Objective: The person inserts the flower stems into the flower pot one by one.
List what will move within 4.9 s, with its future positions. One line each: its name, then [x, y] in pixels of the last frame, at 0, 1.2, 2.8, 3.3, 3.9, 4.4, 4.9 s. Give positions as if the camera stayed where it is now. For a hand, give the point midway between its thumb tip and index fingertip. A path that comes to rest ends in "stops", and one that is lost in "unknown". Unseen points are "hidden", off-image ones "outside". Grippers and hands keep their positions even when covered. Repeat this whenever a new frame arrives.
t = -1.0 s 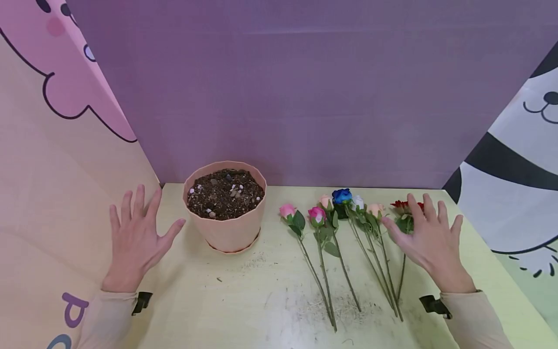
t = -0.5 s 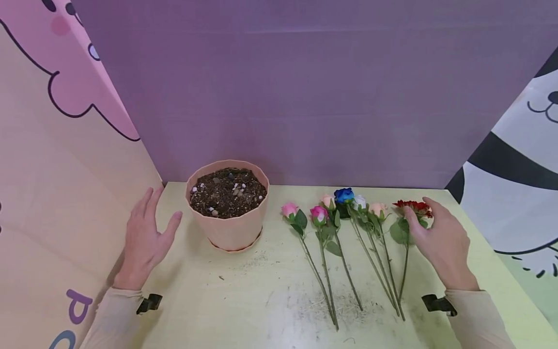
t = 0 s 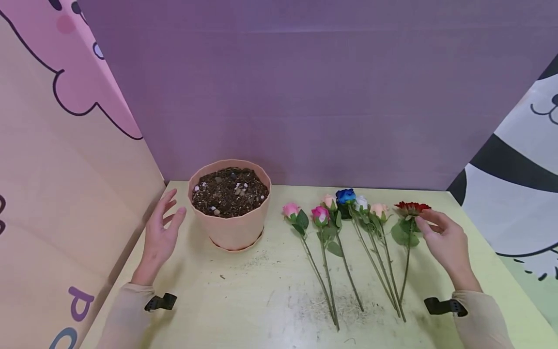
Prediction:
red sunflower: [411, 226] [411, 226] [411, 223] [422, 214] [434, 211] [428, 196] [427, 182]
left hand: [195, 197] [208, 196] stops
right hand: [424, 213] [415, 234] [411, 236] [423, 225] [432, 215] [429, 204] [424, 195]

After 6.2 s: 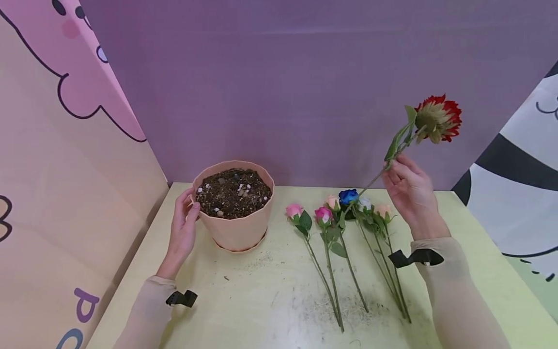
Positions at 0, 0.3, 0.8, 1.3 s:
red sunflower: [410, 139] [397, 134] [367, 131] [319, 120]
right hand: [400, 159] [382, 152] [350, 143] [307, 142]

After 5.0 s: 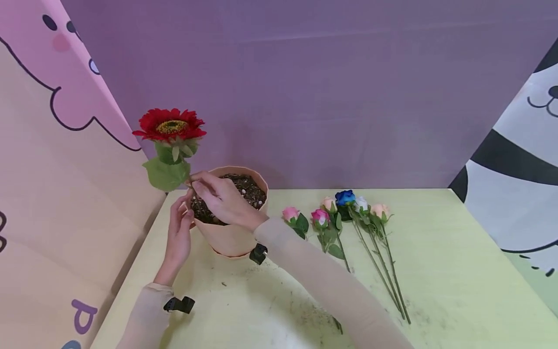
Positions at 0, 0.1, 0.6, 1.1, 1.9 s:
right hand: [207, 183] [207, 181] [218, 177] [238, 180] [299, 189]

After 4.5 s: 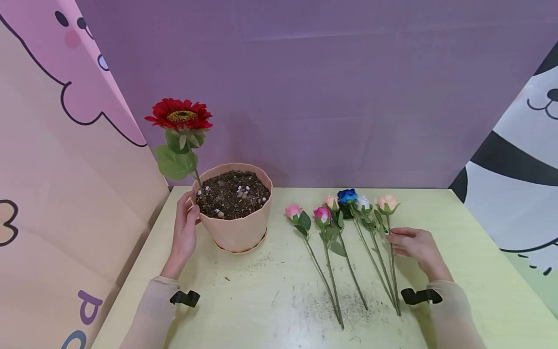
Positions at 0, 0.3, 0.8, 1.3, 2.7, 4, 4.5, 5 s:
large peach rose: [390, 232] [392, 224] [395, 211] [398, 202] [385, 158] [329, 132] [280, 132] [252, 133]
right hand: [395, 232] [395, 225] [397, 212] [399, 202] [378, 165] [325, 140] [284, 138] [260, 142]

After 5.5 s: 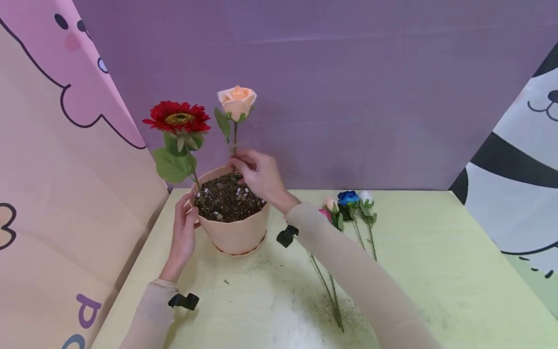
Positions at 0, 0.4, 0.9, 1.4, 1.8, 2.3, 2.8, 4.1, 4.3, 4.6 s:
large peach rose: [235, 142] [229, 153] [225, 154] [226, 151] [232, 152] stops
right hand: [243, 161] [240, 173] [240, 175] [240, 174] [244, 170] [258, 165] [279, 163] [357, 185] [365, 189] [377, 197]

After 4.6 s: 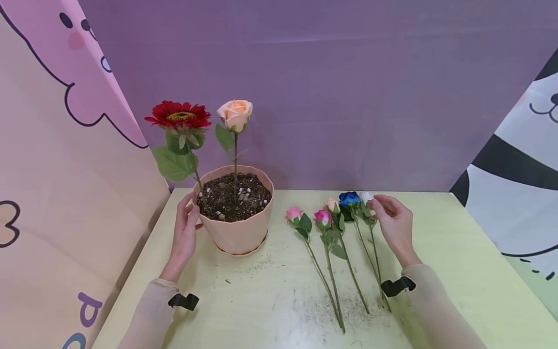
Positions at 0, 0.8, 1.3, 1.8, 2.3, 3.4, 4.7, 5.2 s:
white rose: [371, 225] [371, 225] [371, 225] [371, 225] [372, 219] [378, 196] [387, 172] [385, 163]
right hand: [378, 198] [383, 220] [380, 227] [378, 229] [379, 224] [383, 206] [383, 183] [377, 176]

